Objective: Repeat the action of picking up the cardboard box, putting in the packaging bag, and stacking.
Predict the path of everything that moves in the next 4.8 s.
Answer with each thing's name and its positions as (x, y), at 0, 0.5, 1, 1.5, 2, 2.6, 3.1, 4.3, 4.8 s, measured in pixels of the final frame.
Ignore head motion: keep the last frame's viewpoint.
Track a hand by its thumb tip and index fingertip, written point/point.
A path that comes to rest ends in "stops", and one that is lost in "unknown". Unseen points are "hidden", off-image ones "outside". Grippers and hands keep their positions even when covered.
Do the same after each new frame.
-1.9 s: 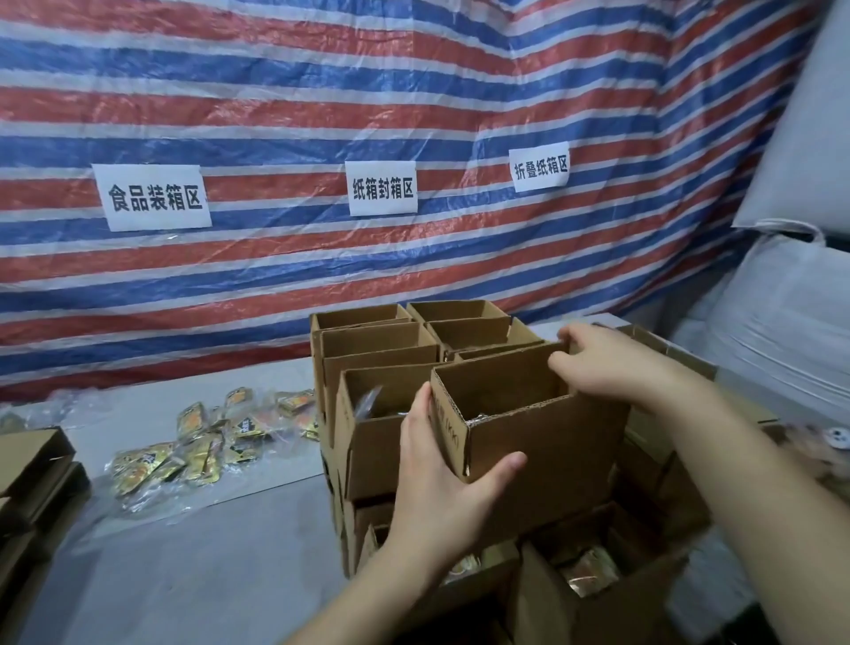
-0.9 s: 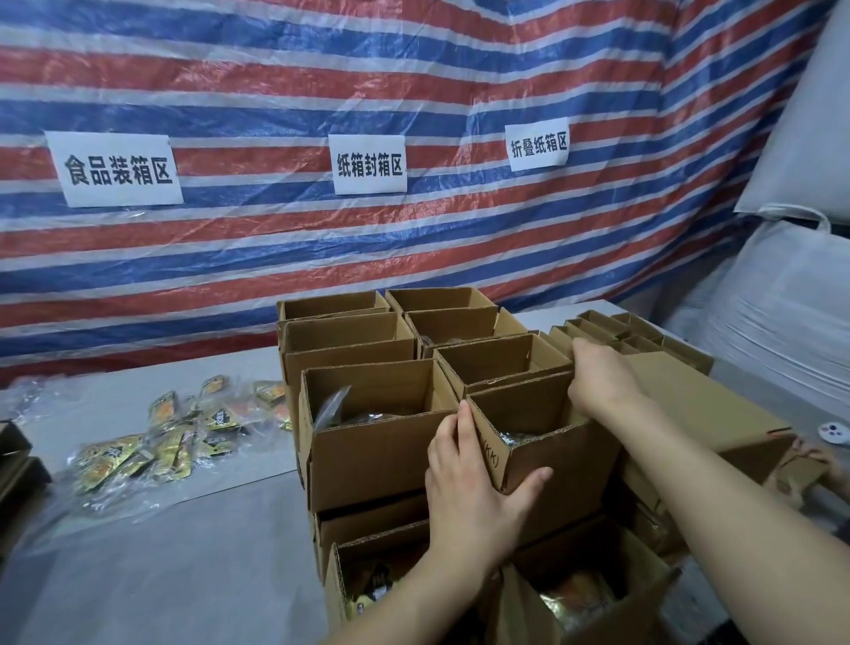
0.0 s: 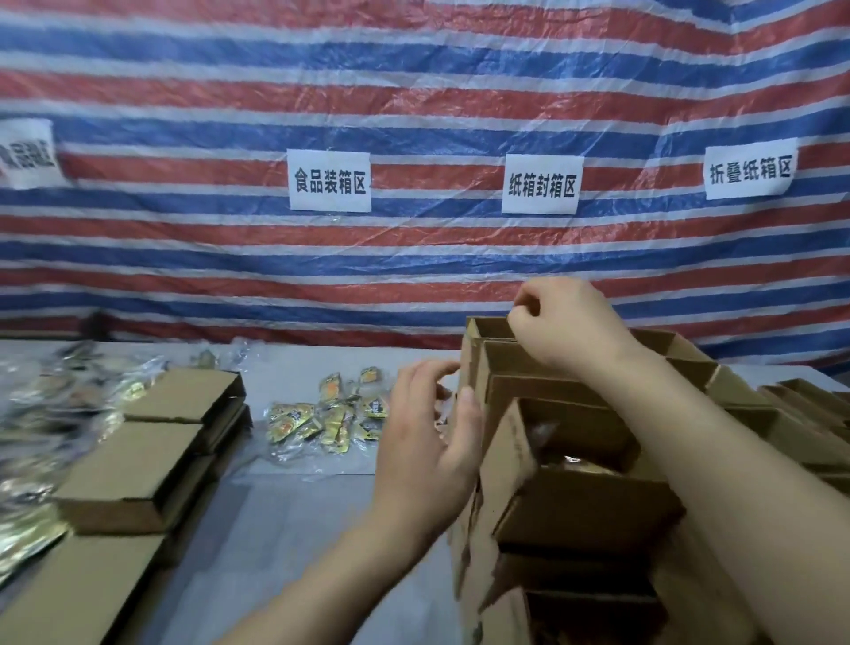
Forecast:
open cardboard box: (133, 476) (133, 476) (124, 464) (172, 449) (305, 455) (321, 587) (320, 573) stops
clear bag of gold snack packets: (286, 427) (286, 427) (286, 427) (286, 427) (286, 427) (286, 427) (286, 427) (305, 383) (326, 371)
left hand: (469, 390)/(469, 368) (243, 419)/(249, 420) (177, 492)/(144, 455) (129, 433)/(148, 427) (265, 415)/(275, 412) (300, 535)/(297, 542) (303, 452)/(303, 462) (313, 387)/(315, 386) (321, 353)/(337, 353)
right hand: (507, 305)/(509, 314) (316, 362)/(316, 376) (246, 440)/(251, 435) (236, 415)/(244, 391) (329, 402)/(336, 398) (356, 529)/(360, 543) (368, 477)/(380, 484) (345, 430)/(347, 427) (311, 377)/(336, 374)

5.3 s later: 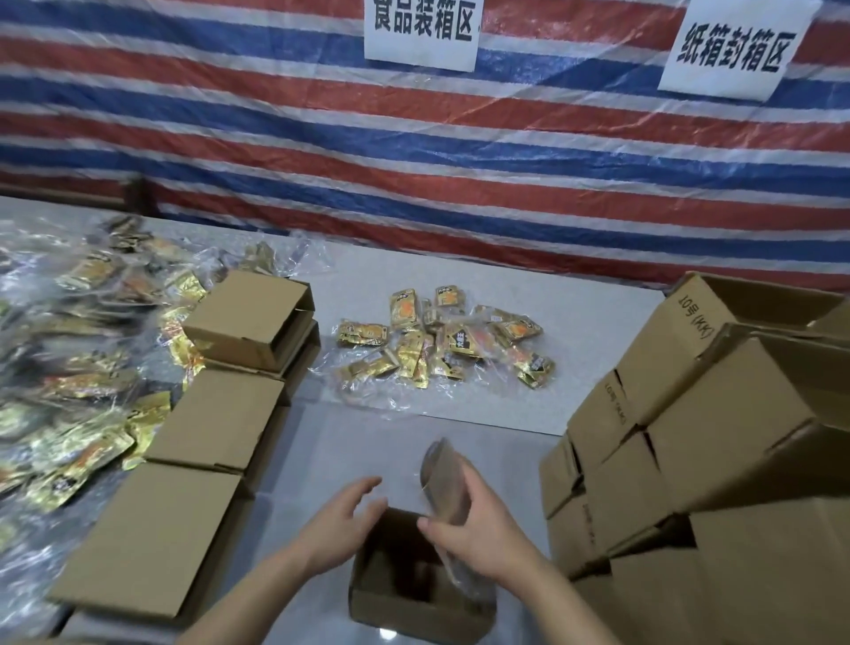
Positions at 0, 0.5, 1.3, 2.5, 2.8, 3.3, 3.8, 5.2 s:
open cardboard box: (418, 579) (423, 575) (435, 584) hidden hidden (478, 505) (478, 505) (432, 582)
clear bag of gold snack packets: (448, 499) (391, 576) (398, 588) hidden hidden hidden (417, 582) hidden
clear bag of gold snack packets: (368, 367) (368, 367) (368, 367) (383, 365) (384, 349) (514, 350) (493, 486) (419, 582)
left hand: (384, 496)/(382, 476) (366, 525)/(377, 520) (380, 529)/(388, 531) (388, 387)/(372, 362) (390, 363)/(378, 348) (520, 355)/(540, 352) (473, 436)/(485, 418) (385, 529)/(397, 525)
right hand: (416, 522)/(436, 462) (398, 596)/(399, 564) (400, 589)/(401, 591) (485, 467)/(485, 462) (480, 446)/(476, 445) (499, 332)/(465, 330) (463, 452)/(454, 447) (405, 591)/(416, 611)

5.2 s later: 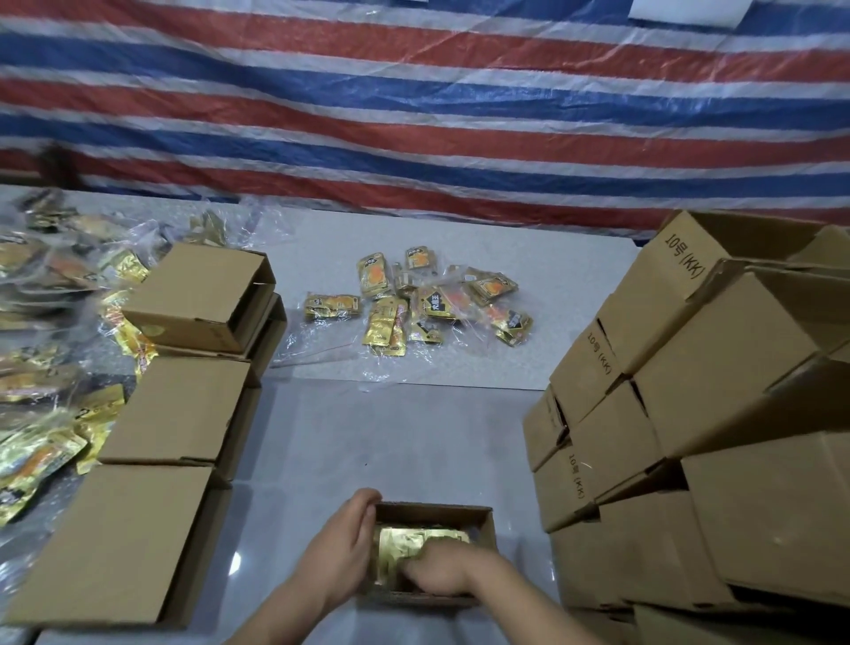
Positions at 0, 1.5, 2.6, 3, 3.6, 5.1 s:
open cardboard box: (428, 552) hidden (430, 554) (430, 574) (427, 539) (428, 543)
clear bag of gold snack packets: (445, 302) (456, 310) (522, 419) (405, 519) (403, 526) (425, 539)
left hand: (374, 504)/(386, 498) (444, 323)/(427, 322) (400, 439)/(394, 429) (385, 515)/(385, 511) (373, 485)/(388, 497) (380, 490)/(372, 481)
right hand: (401, 561)/(413, 577) (480, 321)/(484, 320) (532, 394)/(480, 392) (415, 549)/(399, 511) (414, 556)/(394, 515) (478, 489)/(481, 474)

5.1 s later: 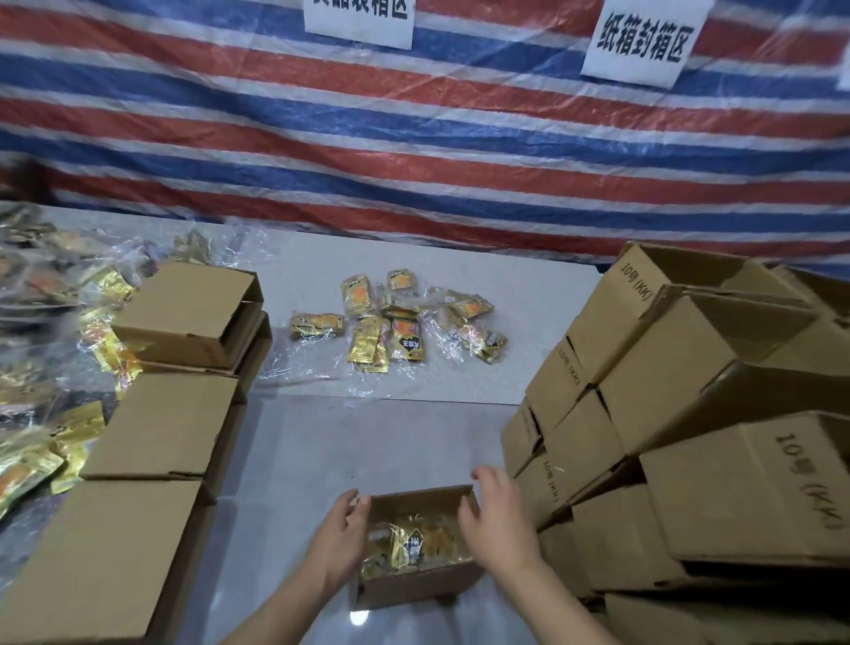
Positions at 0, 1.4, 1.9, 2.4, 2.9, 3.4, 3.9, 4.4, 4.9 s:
open cardboard box: (416, 545) outside outside outside outside outside outside hidden hidden
clear bag of gold snack packets: (412, 544) outside outside outside outside outside hidden hidden hidden
left hand: (369, 498)/(360, 491) outside/(660, 510) unknown
right hand: (461, 494)/(463, 480) outside outside outside outside outside outside outside (504, 504)/(527, 534)

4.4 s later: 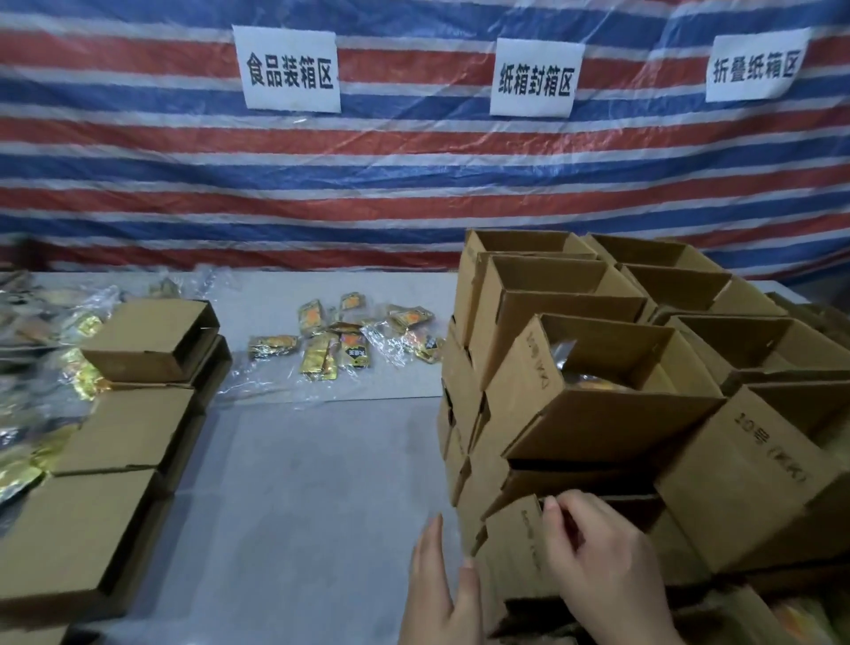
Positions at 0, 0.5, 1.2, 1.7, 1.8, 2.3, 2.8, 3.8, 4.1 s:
open cardboard box: (150, 338) (150, 338) (141, 335) (139, 336) (143, 330) (290, 351) (328, 468) (326, 475) (326, 475)
left hand: (460, 550)/(433, 504) (255, 447)/(259, 431) (192, 330)/(155, 312) (148, 338)/(143, 316) (128, 323)/(131, 313) (230, 296)/(249, 292) (291, 411)/(298, 413) (327, 351)/(302, 336) (336, 363)/(307, 343)
right hand: (538, 503)/(543, 533) (342, 415)/(354, 431) (315, 402)/(315, 392) (325, 372)/(330, 363) (323, 365)/(326, 356) (300, 283)/(316, 251) (357, 411)/(355, 416) (376, 381)/(377, 387) (377, 383)/(378, 387)

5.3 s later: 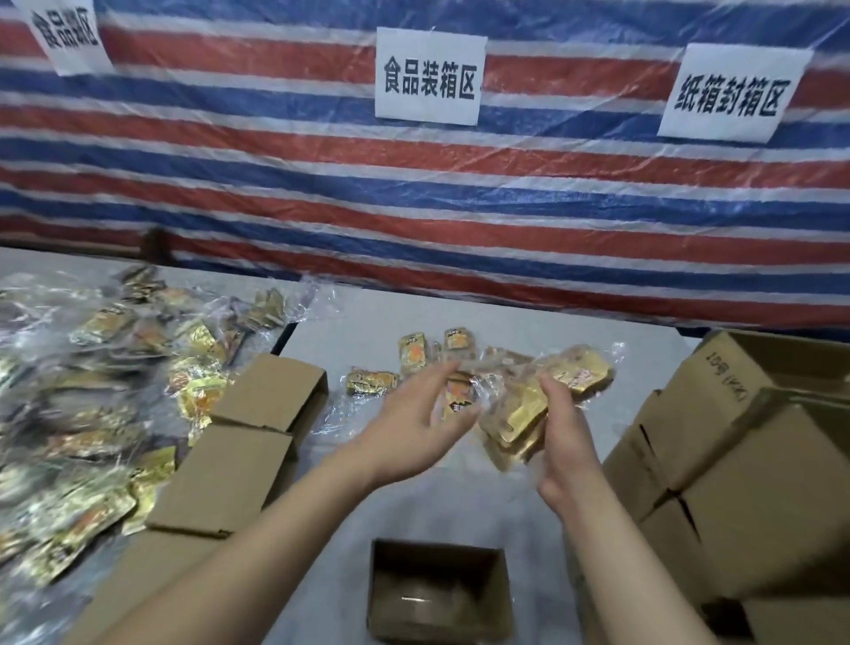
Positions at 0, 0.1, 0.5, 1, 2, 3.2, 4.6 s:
open cardboard box: (440, 592) (440, 592) (426, 593) (452, 605) (454, 620) (452, 573) (452, 573)
clear bag of gold snack packets: (542, 399) (534, 421) (444, 535) (410, 610) (411, 621) hidden hidden
clear bag of gold snack packets: (460, 395) (460, 395) (460, 395) (460, 395) (460, 395) (460, 395) (533, 420)
left hand: (476, 407)/(460, 358) (421, 457)/(413, 435) (384, 535)/(393, 552) (393, 541)/(402, 559) (401, 551)/(409, 567) (456, 429)/(432, 413) (545, 455)/(523, 392)
right hand: (534, 372)/(504, 379) (524, 398)/(510, 402) (436, 560)/(425, 537) (437, 620)/(424, 578) outside/(438, 643) (506, 486)/(505, 480) (527, 392)/(501, 397)

